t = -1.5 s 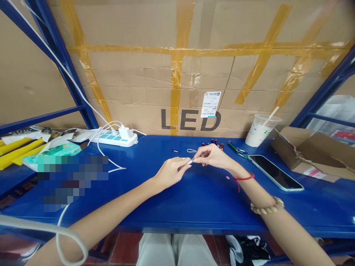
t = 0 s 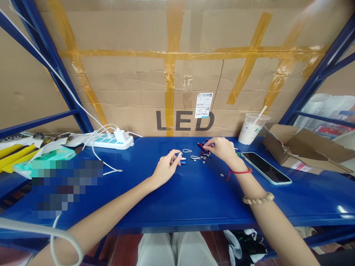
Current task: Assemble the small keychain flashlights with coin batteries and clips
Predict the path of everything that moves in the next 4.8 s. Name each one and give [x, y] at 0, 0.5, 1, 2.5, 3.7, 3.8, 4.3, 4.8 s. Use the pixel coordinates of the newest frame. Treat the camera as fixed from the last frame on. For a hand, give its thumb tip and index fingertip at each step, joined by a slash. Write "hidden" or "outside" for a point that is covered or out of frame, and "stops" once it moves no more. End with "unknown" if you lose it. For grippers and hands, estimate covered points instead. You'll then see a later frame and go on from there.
silver flashlight body: [177, 157] [177, 157] [178, 157] [179, 158] [178, 169] [177, 171] stops
small metal end cap: hidden hidden hidden [184, 152] [181, 164] [179, 166] stops
left hand: [182, 156]/[183, 155] [181, 156]/[183, 155] [182, 156]/[184, 154] [182, 157]/[185, 159] [187, 170]/[183, 176] [183, 172]/[175, 175] [181, 168]/[174, 179] [179, 170]/[177, 179]
right hand: [205, 147]/[205, 148] [210, 155]/[208, 153] [208, 155]/[208, 154] [187, 152]/[185, 152] [181, 165]/[183, 166] [179, 165]/[182, 167] [181, 164]/[179, 170] [177, 170]/[180, 170]

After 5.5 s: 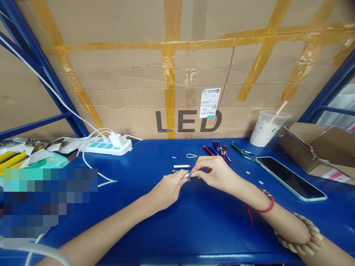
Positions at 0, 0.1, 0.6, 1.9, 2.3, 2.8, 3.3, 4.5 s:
left hand: [185, 177]/[190, 181] [185, 179]/[189, 182] [182, 181]/[187, 180] [186, 179]/[191, 172] [186, 178]/[191, 175] [184, 172]/[189, 171] [189, 177]/[193, 172] [181, 181]/[188, 184]
right hand: [191, 171]/[192, 177] [192, 173]/[192, 179] [186, 182]/[191, 183] [190, 178]/[192, 180] [188, 181]/[192, 183] [193, 175]/[189, 167] [195, 170]/[194, 173] [190, 178]/[193, 181]

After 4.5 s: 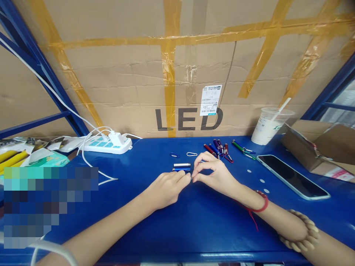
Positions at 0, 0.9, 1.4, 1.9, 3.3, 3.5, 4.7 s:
silver flashlight body: [186, 178] [182, 169] [184, 171] [185, 202] [183, 171] [184, 172] [181, 170]
small metal end cap: [192, 178] [202, 149] [216, 157] hidden hidden hidden hidden
silver coin battery: hidden hidden hidden [210, 164] [192, 165] [188, 170] hidden
left hand: [181, 179]/[188, 182] [184, 171]/[186, 167] [186, 172]/[187, 167] [188, 173]/[185, 172] [184, 170]/[186, 170] [184, 173]/[187, 171] [181, 167]/[184, 163]
right hand: [190, 177]/[193, 179] [200, 153]/[200, 155] [219, 157]/[216, 158] [213, 164]/[211, 163] [195, 166]/[193, 166] [194, 173]/[188, 172] [185, 181]/[182, 181]

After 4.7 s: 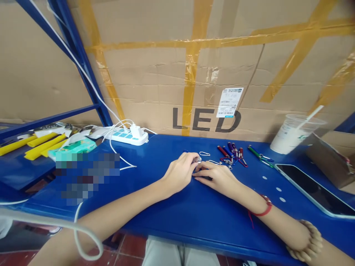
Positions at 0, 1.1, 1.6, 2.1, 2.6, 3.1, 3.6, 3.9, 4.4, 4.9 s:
silver flashlight body: [195, 165] [196, 163] [196, 162] [196, 163] [197, 162] [198, 165] [197, 169] stops
small metal end cap: hidden hidden hidden hidden [225, 162] [204, 165] [203, 167] stops
left hand: [195, 163]/[198, 160] [198, 165]/[202, 160] [197, 163]/[200, 159] [199, 165]/[200, 161] [199, 165]/[200, 161] [198, 166]/[202, 164] [198, 172]/[198, 172] [198, 172]/[198, 172] [198, 173]/[200, 172] [198, 171]/[200, 169]
right hand: [197, 177]/[193, 177] [207, 163]/[203, 163] [211, 157]/[211, 156] [220, 162]/[221, 158] [230, 165]/[226, 163] [206, 164]/[205, 164] [203, 166]/[204, 167] [202, 167]/[202, 168] [202, 169]/[203, 176] [202, 168]/[202, 172]

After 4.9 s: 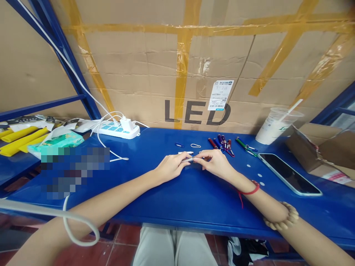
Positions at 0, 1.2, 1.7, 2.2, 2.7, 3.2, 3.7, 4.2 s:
left hand: [189, 162]/[191, 159] [193, 164]/[194, 172] [192, 162]/[194, 168] [190, 163]/[193, 169] [189, 160]/[194, 159] [190, 160]/[195, 162] [189, 161]/[195, 161] [191, 162]/[193, 165]

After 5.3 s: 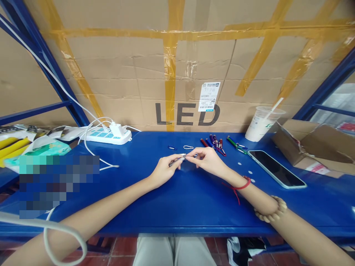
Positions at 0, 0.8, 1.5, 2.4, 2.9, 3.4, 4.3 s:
silver flashlight body: [179, 160] [180, 164] [181, 163] [180, 171] [178, 166] [179, 167] [182, 171]
small metal end cap: [185, 157] [185, 162] [186, 159] [186, 169] [182, 165] hidden hidden
left hand: [183, 160]/[187, 157] [182, 164]/[185, 164] [185, 164]/[187, 162] [184, 172]/[184, 172] [183, 166]/[188, 166] [185, 166]/[188, 169] [183, 171]/[187, 175]
right hand: [185, 158]/[186, 159] [185, 161]/[186, 162] [187, 159]/[187, 159] [183, 169]/[189, 173] [179, 167]/[190, 173] [183, 168]/[186, 168] [184, 169]/[189, 179]

